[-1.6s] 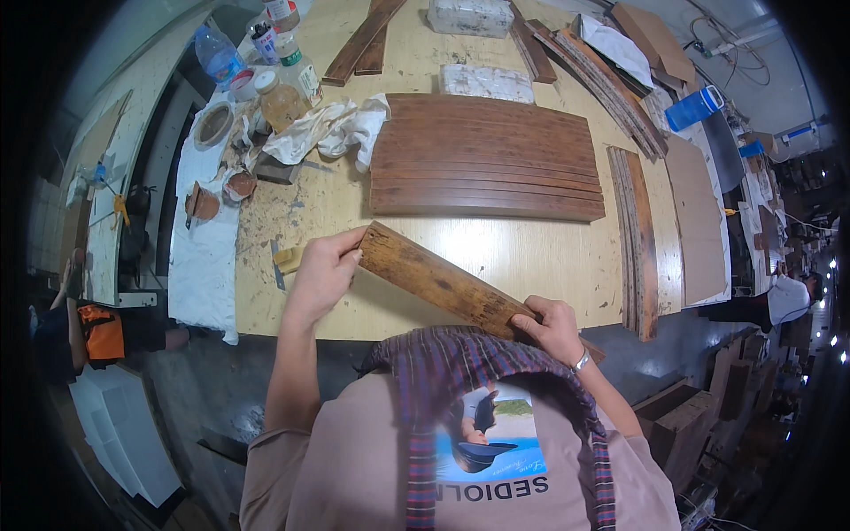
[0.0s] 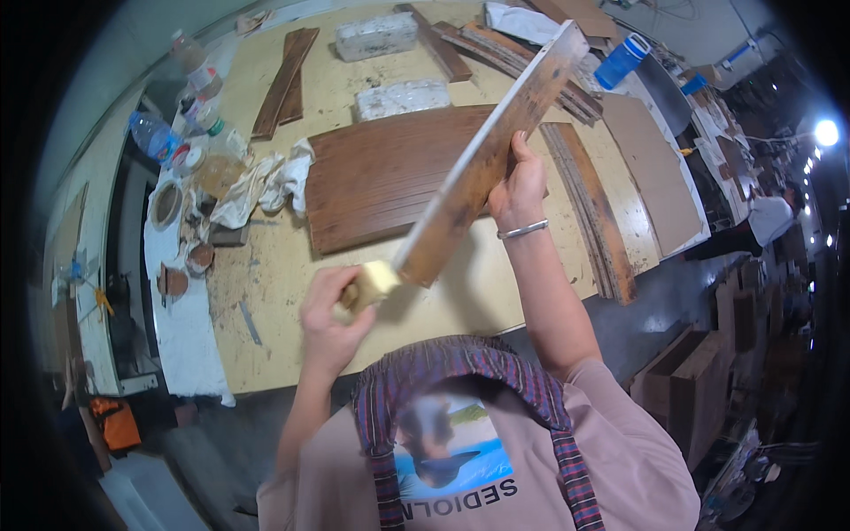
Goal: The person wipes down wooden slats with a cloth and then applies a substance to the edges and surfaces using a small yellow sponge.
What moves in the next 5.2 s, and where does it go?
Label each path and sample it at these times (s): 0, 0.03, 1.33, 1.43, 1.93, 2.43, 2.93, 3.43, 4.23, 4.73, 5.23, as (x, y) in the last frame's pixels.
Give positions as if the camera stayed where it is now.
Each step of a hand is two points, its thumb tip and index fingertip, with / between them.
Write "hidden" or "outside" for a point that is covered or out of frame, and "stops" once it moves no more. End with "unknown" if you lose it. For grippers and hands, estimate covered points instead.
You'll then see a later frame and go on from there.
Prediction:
dark stained wooden slat: (489, 157) (490, 157) (434, 235) (430, 232) (431, 241) (438, 252) (449, 237) (502, 149) (474, 170) (446, 169) (390, 203)
small yellow sponge: (368, 285) (353, 288) (282, 134) (296, 155) (429, 275) (315, 192) (405, 251) (471, 328) (237, 316) (231, 327) (231, 327)
left hand: (361, 305)/(355, 270) (355, 304)/(345, 270) (284, 145)/(270, 130) (299, 166)/(285, 147) (411, 279)/(409, 252) (307, 204)/(293, 173) (399, 263)/(395, 233) (461, 334)/(474, 311) (242, 313)/(227, 302) (419, 278)/(423, 281) (295, 304)/(292, 299)
right hand: (520, 128)/(500, 124) (521, 129)/(496, 128) (460, 234)/(417, 253) (462, 244)/(420, 245) (472, 239)/(439, 269) (482, 259)/(455, 293) (488, 240)/(460, 274) (535, 109)/(479, 124) (510, 148)/(451, 155) (479, 148)/(422, 163) (421, 206)/(416, 222)

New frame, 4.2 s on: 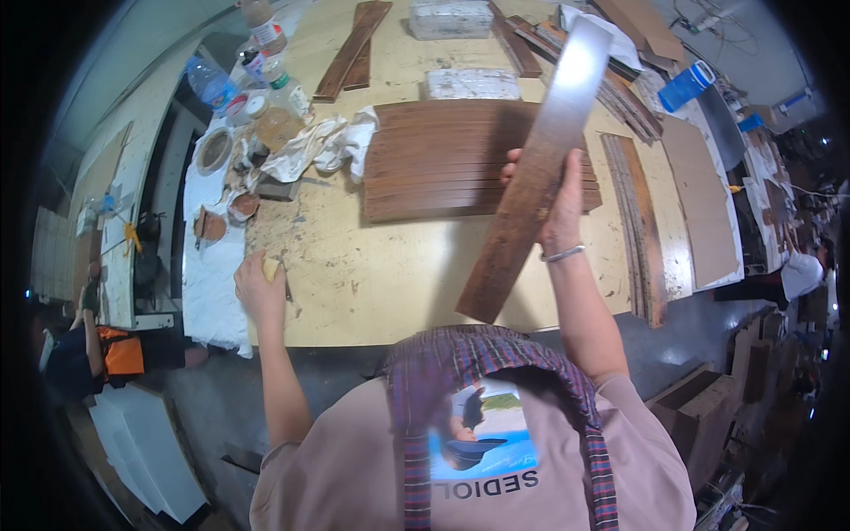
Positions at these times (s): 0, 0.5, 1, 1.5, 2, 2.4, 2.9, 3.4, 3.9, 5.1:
dark stained wooden slat: (542, 166) (517, 160) (453, 182) (419, 273) (430, 265) (450, 293) (465, 300) (455, 295) (443, 290) (423, 287)
thin metal scraper blade: (286, 283) (286, 283) (286, 283) (278, 276) hidden hidden hidden hidden (454, 302) (456, 302)
left hand: (278, 266)/(265, 252) (471, 261)/(474, 265) (336, 265)/(333, 260) (283, 289)/(279, 287) (349, 254)/(338, 242) (322, 252)/(320, 244) (378, 274)/(372, 267) (448, 297)/(438, 293) (449, 306)/(444, 299) (441, 312)/(445, 309)
right hand: (579, 152)/(522, 147) (552, 146)/(495, 149) (484, 192)/(475, 206) (435, 263)/(448, 270) (457, 294)/(464, 262) (472, 322)/(481, 290) (460, 319)/(472, 293) (466, 297)/(465, 288) (485, 307)/(486, 306) (508, 310)/(503, 301)

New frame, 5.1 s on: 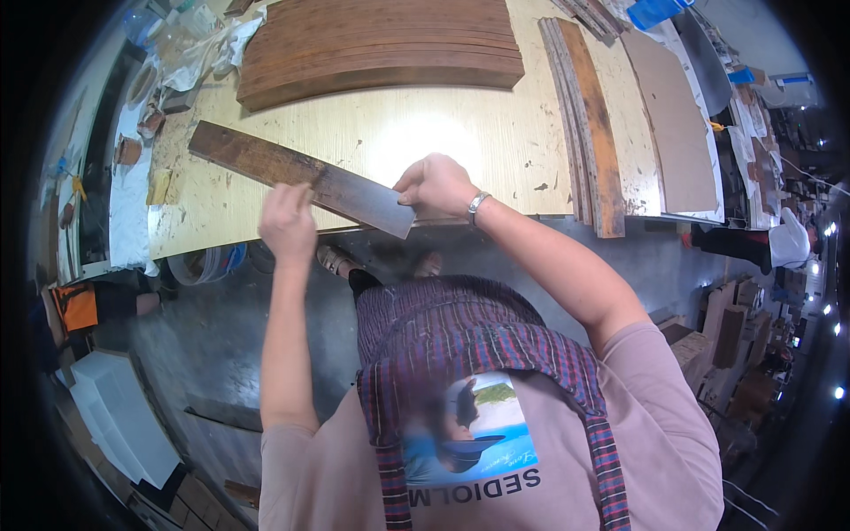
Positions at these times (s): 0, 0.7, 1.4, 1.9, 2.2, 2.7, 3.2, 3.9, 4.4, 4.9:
dark stained wooden slat: (300, 174) (300, 171) (327, 200) (346, 208) (341, 206) (341, 205) (331, 199) (317, 198) (273, 166) (272, 122)
thin metal scraper blade: (317, 179) (286, 173) (259, 168) (230, 155) (216, 149) hidden hidden (216, 196) (199, 193) (199, 193)
left hand: (316, 200)/(320, 196) (402, 248)/(407, 241) (268, 190)/(267, 191) (244, 171)/(242, 172) (221, 166)/(218, 165) (248, 183)/(248, 183) (335, 205)/(338, 210) (222, 211)/(219, 205) (264, 171)/(272, 170) (176, 194)/(163, 178)
right hand: (404, 202)/(400, 191) (401, 196)/(401, 190) (433, 270)/(439, 232) (457, 279)/(465, 248) (461, 278)/(469, 247) (462, 276)/(468, 245) (455, 253)/(453, 237) (408, 225)/(422, 239) (360, 227)/(382, 233) (296, 173)/(314, 185)

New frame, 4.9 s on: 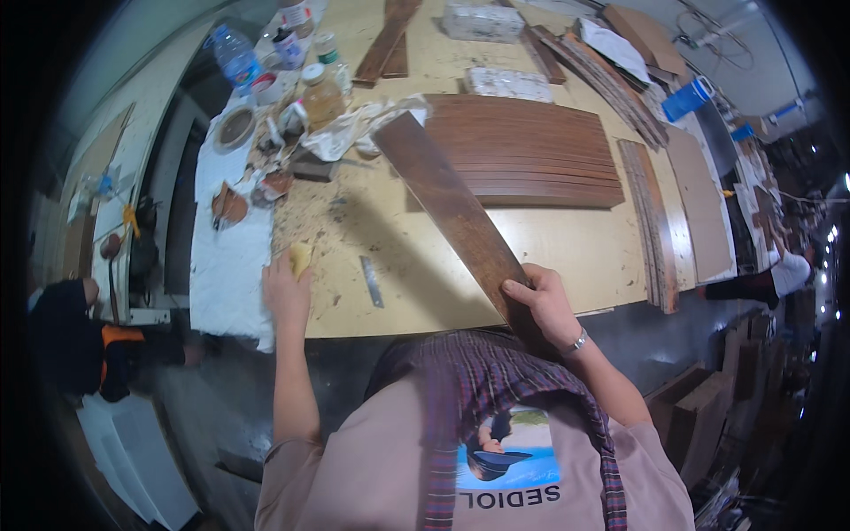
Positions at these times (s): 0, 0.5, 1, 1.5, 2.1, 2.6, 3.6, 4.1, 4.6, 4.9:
dark stained wooden slat: (470, 232) (475, 219) (496, 225) (500, 223) (502, 226) (515, 225) (539, 239) (546, 181) (569, 147) (588, 136)
small yellow sponge: (299, 258) (404, 185) (405, 167) (448, 162) (477, 220) (519, 256) (449, 117) (557, 265) (542, 223) (522, 287)
left hand: (307, 270)/(289, 250) (415, 206)/(397, 168) (413, 187)/(400, 162) (441, 178)/(437, 154) (461, 232)/(463, 205) (500, 250)/(505, 224) (451, 132)/(446, 103) (541, 259)/(559, 236) (518, 227)/(550, 204) (496, 281)/(530, 266)
right hand: (505, 284)/(516, 293) (523, 265)/(528, 276) (541, 277)/(544, 286) (544, 282)/(548, 289) (549, 286)/(563, 295) (560, 288)/(572, 298) (550, 265)/(556, 271) (553, 205)/(552, 218) (570, 159)/(565, 175) (586, 142)/(576, 151)

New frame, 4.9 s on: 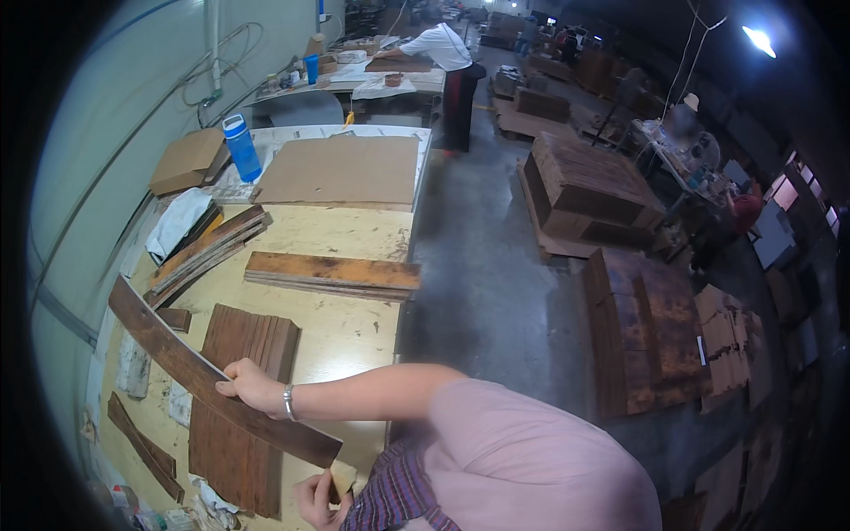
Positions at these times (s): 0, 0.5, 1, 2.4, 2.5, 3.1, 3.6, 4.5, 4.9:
dark stained wooden slat: (212, 382) (214, 380) (221, 373) (216, 413) (219, 412) (225, 392) (237, 359) (242, 430) (260, 451)
small yellow sponge: (340, 481) (306, 471) (229, 463) (310, 492) (314, 493) (295, 500) (275, 487) (273, 481) outside
left hand: (335, 493)/(321, 472) (309, 486)/(288, 465) (251, 474)/(219, 456) (315, 499)/(298, 478) (326, 502)/(310, 482) (313, 506)/(291, 492) (299, 485)/(271, 479) (296, 478)/(266, 469) outside
right hand: (217, 387)/(225, 396) (216, 381)/(227, 392) (217, 361)/(219, 375) (219, 405)/(224, 414) (220, 405)/(226, 413) (212, 370)/(215, 381) (232, 330)/(229, 341) (248, 423)/(250, 429) (287, 437)/(297, 438)

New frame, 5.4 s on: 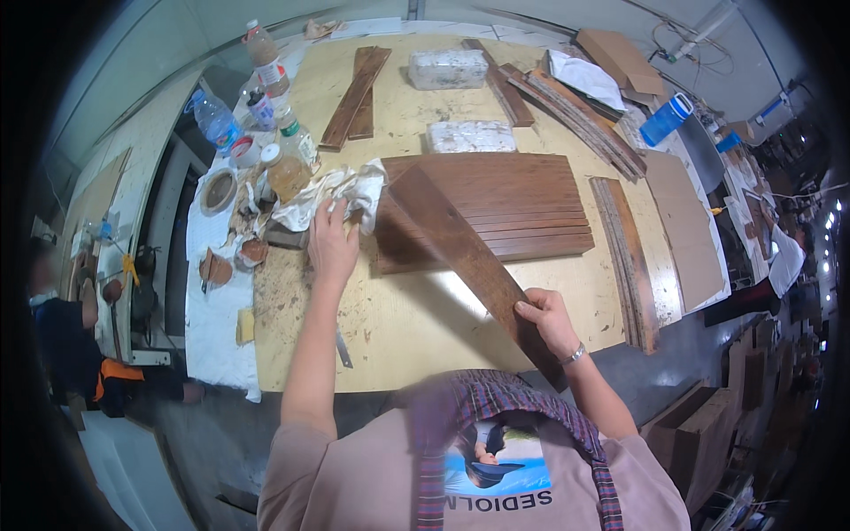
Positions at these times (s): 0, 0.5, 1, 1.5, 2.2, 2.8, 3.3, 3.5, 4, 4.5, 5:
dark stained wooden slat: (478, 265) (505, 272) (489, 296) (507, 313) (576, 195) (501, 259) (496, 305) (486, 313) (482, 288) (495, 296) (576, 232)
stained white cloth: (335, 192) (348, 203) (422, 185) (469, 249) (520, 289) (477, 268) (480, 255) (351, 201) (390, 201) (489, 271) (469, 241)
left hand: (353, 228)/(343, 200) (349, 206)/(353, 197) (388, 188)/(399, 176) (436, 227)/(443, 208) (519, 304)/(538, 290) (473, 294)/(508, 271) (479, 294)/(509, 275) (336, 201)/(345, 169) (408, 206)/(398, 186) (466, 282)/(482, 249) (463, 252)/(467, 236)
right hand: (515, 305)/(521, 316) (528, 303)/(532, 317) (516, 303)/(516, 318) (529, 308)/(527, 319) (575, 215)/(557, 226) (528, 264)/(520, 278) (530, 319)/(528, 330) (553, 354)/(552, 365) (540, 339)/(544, 350) (535, 340)/(538, 350) (593, 280)/(558, 254)

